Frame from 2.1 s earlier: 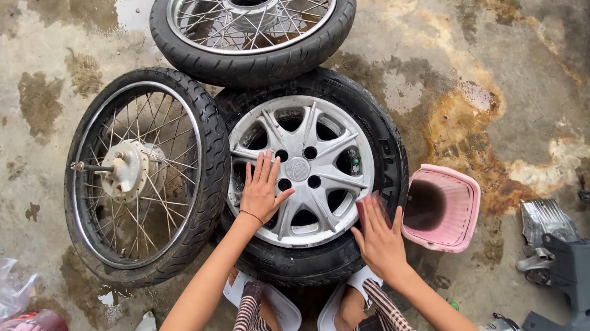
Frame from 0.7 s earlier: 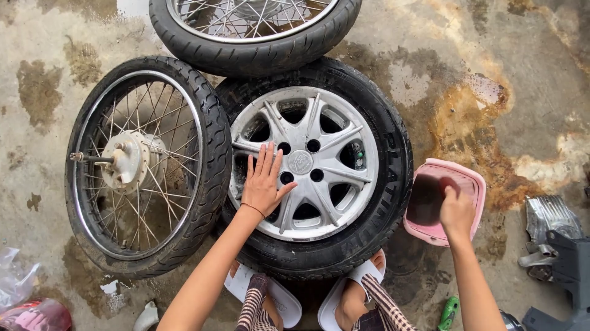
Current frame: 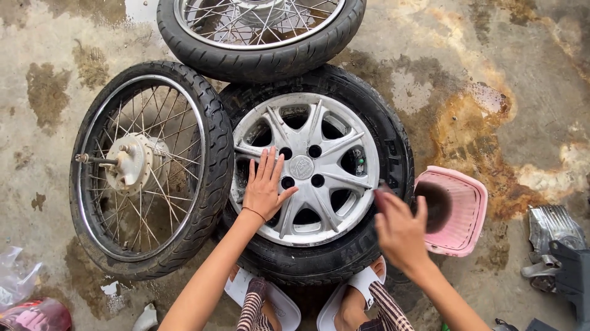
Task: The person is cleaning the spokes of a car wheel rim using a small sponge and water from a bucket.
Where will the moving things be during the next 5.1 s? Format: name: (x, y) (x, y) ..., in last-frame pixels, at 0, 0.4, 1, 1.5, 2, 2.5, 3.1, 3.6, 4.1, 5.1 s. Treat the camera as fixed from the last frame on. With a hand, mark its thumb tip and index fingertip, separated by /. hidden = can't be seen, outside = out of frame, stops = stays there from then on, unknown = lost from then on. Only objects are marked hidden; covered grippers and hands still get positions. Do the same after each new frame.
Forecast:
small maroon sponge: (382, 199) (366, 197) (365, 194) (381, 196) (423, 224) (362, 213) (360, 206) (362, 207) (370, 202) (358, 214)
right hand: (377, 217)/(378, 200) (359, 216)/(361, 196) (359, 219)/(359, 197) (387, 216)/(381, 207) (427, 218)/(429, 222) (367, 230)/(361, 219) (355, 221)/(358, 203) (352, 232)/(360, 207) (370, 227)/(370, 198) (359, 239)/(356, 209)

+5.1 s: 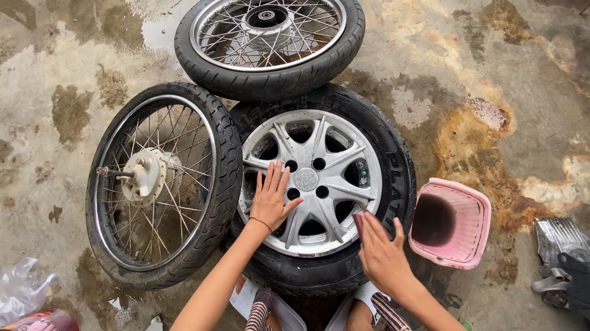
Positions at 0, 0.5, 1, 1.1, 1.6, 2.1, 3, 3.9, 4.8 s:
small maroon sponge: (361, 223) (347, 233) (371, 210) (427, 199) (437, 215) (353, 211) (455, 207) (336, 179) (337, 152)
right hand: (363, 249)/(360, 218) (337, 261)/(346, 227) (380, 231)/(379, 206) (417, 212)/(425, 204) (442, 214)/(443, 229) (345, 225)/(350, 225) (460, 208)/(463, 220) (336, 193)/(333, 184) (331, 162)/(336, 160)

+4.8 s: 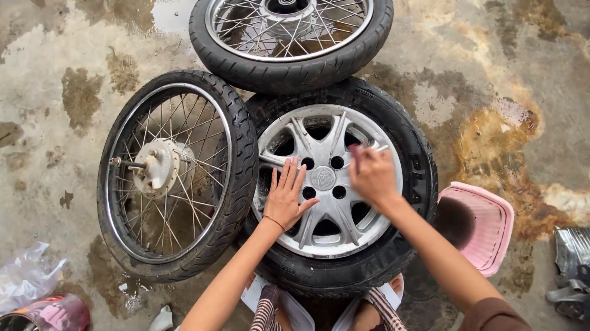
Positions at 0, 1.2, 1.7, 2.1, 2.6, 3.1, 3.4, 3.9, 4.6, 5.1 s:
small maroon sponge: (356, 153) (345, 128) (402, 154) (466, 226) (466, 182) (337, 155) (349, 132) (344, 133) (406, 148) (457, 161)
right hand: (349, 163)/(354, 161) (341, 145)/(344, 131) (401, 178)/(403, 162) (462, 230)/(466, 239) (472, 185)/(460, 189) (334, 172)/(333, 152) (348, 149)/(349, 136) (343, 148)/(347, 125) (445, 239)/(442, 237) (449, 164)/(443, 167)

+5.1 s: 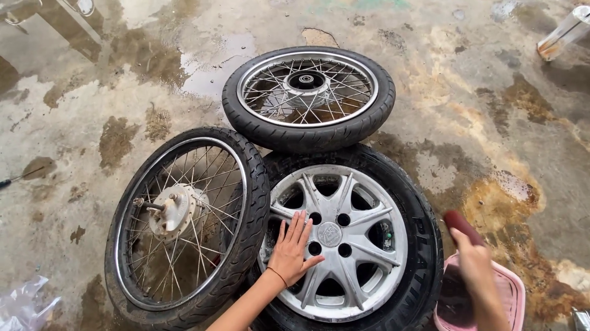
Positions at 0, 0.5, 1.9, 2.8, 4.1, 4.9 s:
small maroon sponge: (460, 227) (356, 193) (470, 238) (470, 235) (351, 194) (348, 196)
left hand: (326, 257)/(312, 218) (333, 251)/(314, 211) (333, 223)/(309, 194) (327, 221)/(309, 196) (319, 218)/(308, 195) (322, 218)/(310, 196)
right hand: (452, 230)/(446, 232) (344, 202)/(355, 187) (462, 243)/(458, 251) (459, 231)/(456, 246) (337, 201)/(349, 184) (335, 204)/(347, 188)

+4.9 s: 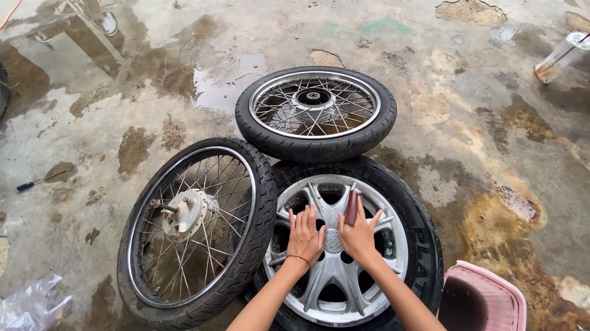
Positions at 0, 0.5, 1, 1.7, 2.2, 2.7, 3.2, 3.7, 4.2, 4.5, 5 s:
small maroon sponge: (351, 207) (353, 200) (355, 200) (350, 220) (378, 199) (366, 218) (470, 304) (426, 230) (352, 191) (348, 223) (336, 210)
right hand: (339, 215)/(350, 199) (341, 206)/(353, 192) (344, 213)/(350, 195) (341, 231)/(344, 209) (375, 212)/(377, 217) (366, 228)/(373, 229) (462, 309)/(463, 322) (416, 248)/(417, 250) (338, 198)/(353, 182) (340, 228)/(342, 210) (317, 215)/(339, 200)

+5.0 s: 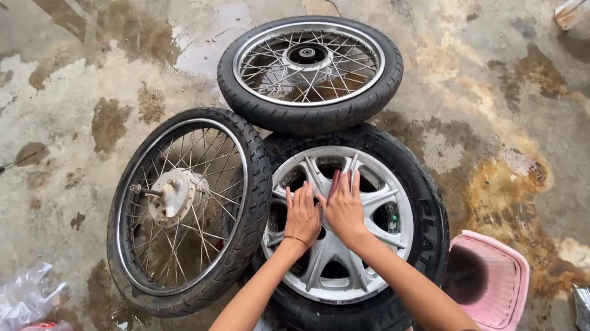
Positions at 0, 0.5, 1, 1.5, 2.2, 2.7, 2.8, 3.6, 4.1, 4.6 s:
small maroon sponge: (336, 185) (341, 166) (402, 213) (451, 284) (376, 194) (356, 188) (347, 200) (366, 210) (353, 209) (355, 218)
right hand: (315, 191)/(339, 173) (317, 178)/(342, 164) (421, 225)/(410, 216) (460, 277)/(457, 285) (364, 203)/(372, 195) (347, 192)/(353, 175) (339, 207)/(343, 189) (347, 219)/(362, 200) (335, 220)/(346, 199) (340, 231)/(349, 205)

